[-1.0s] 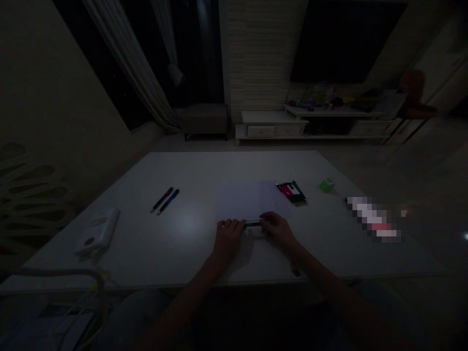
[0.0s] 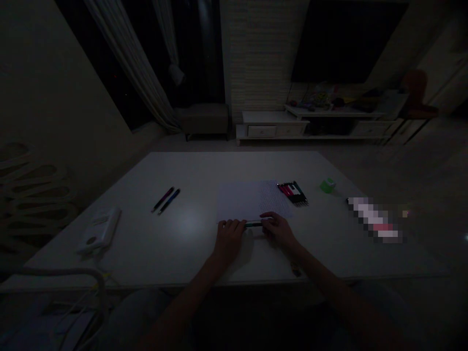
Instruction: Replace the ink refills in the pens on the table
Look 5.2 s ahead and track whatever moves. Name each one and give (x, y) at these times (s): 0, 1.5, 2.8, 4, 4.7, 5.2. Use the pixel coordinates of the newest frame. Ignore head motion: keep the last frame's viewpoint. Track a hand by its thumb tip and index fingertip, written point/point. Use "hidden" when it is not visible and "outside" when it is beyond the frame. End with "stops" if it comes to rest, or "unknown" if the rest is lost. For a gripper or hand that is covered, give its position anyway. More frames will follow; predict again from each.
green pen: (251, 224) (248, 227) (243, 227) (241, 225) (243, 230) (246, 233)
thin ink refill: hidden hidden (251, 226) (250, 223) (264, 236) (264, 233)
left hand: (243, 228)/(246, 223) (246, 232)/(250, 226) (242, 232)/(246, 229) (240, 231)/(243, 228) (245, 231)/(246, 232) (248, 237)/(256, 225)
right hand: (263, 221)/(261, 217) (259, 226)/(262, 221) (269, 222)/(268, 218) (267, 229)/(266, 226) (277, 235)/(276, 235) (273, 230)/(273, 229)

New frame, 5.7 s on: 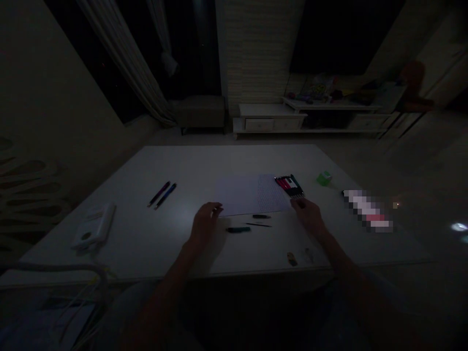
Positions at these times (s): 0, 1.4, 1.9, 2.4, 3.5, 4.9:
green pen: (238, 230) (238, 220) (237, 219) (241, 224) (242, 225) (220, 215)
thin ink refill: (259, 225) (258, 222) (260, 219) (256, 222) (252, 225) (220, 201)
left hand: (220, 210)/(222, 207) (237, 222)/(238, 219) (236, 221)/(237, 218) (241, 227)/(244, 225) (243, 228)/(246, 226) (225, 212)/(228, 209)
right hand: (292, 202)/(292, 206) (268, 223)/(267, 224) (270, 220)/(268, 221) (269, 222)/(267, 223) (262, 226)/(261, 226) (260, 225)/(260, 221)

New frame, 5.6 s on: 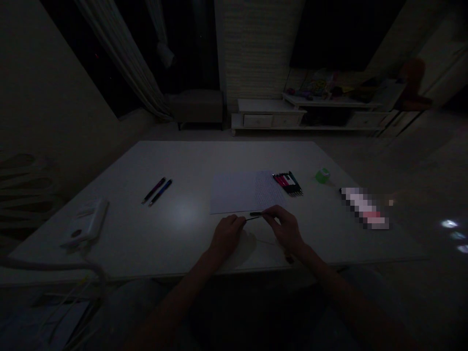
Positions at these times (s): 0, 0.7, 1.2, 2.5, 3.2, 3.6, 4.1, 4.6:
right hand: (265, 216)/(263, 216) (265, 218)/(263, 218) (264, 220)/(263, 219) (270, 212)/(269, 210) (263, 219)/(263, 217) (261, 217)/(262, 227) (258, 220)/(261, 230) (259, 218)/(263, 232)

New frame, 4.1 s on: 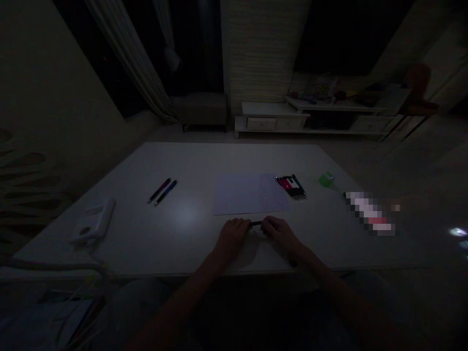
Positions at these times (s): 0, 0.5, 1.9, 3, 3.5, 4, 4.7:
green pen: (252, 224) (254, 226) (255, 225) (258, 222) (314, 199) (310, 204) (280, 200)
right hand: (263, 222)/(265, 232) (263, 220)/(267, 234) (262, 222)/(267, 235) (263, 225)/(257, 220) (324, 187)/(320, 203) (313, 187)/(311, 198) (266, 200)/(263, 203)

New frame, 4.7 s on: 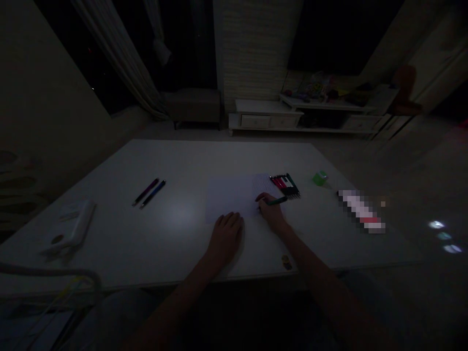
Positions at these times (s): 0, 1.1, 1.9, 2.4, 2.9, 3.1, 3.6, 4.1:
green pen: (274, 202) (290, 189) (294, 183) stops
blue pen: (154, 194) (154, 194) (154, 194) (184, 189) (211, 185) (252, 206) (243, 224) (248, 225)
right hand: (260, 201)/(257, 204) (285, 199)/(285, 182) (299, 191)/(297, 186) (304, 189)/(303, 185) (270, 207)/(264, 206) (248, 222)/(240, 220) (248, 225)/(249, 229) (257, 213)/(263, 227)

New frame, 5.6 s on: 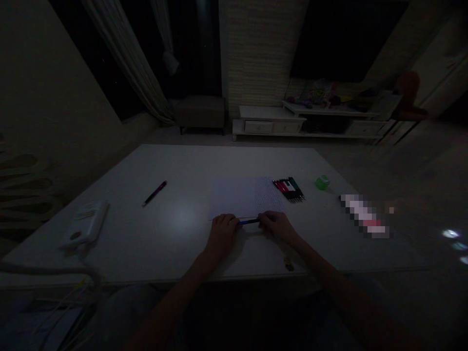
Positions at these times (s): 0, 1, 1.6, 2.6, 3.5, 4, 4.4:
blue pen: (247, 222) (245, 223) (244, 223) (239, 222) (239, 224) (241, 228) (233, 219)
right hand: (259, 218)/(259, 223) (257, 223)/(257, 223) (257, 223)/(257, 223) (262, 219)/(262, 216) (264, 218)/(262, 218) (257, 229)/(257, 227) (261, 224)/(260, 224)

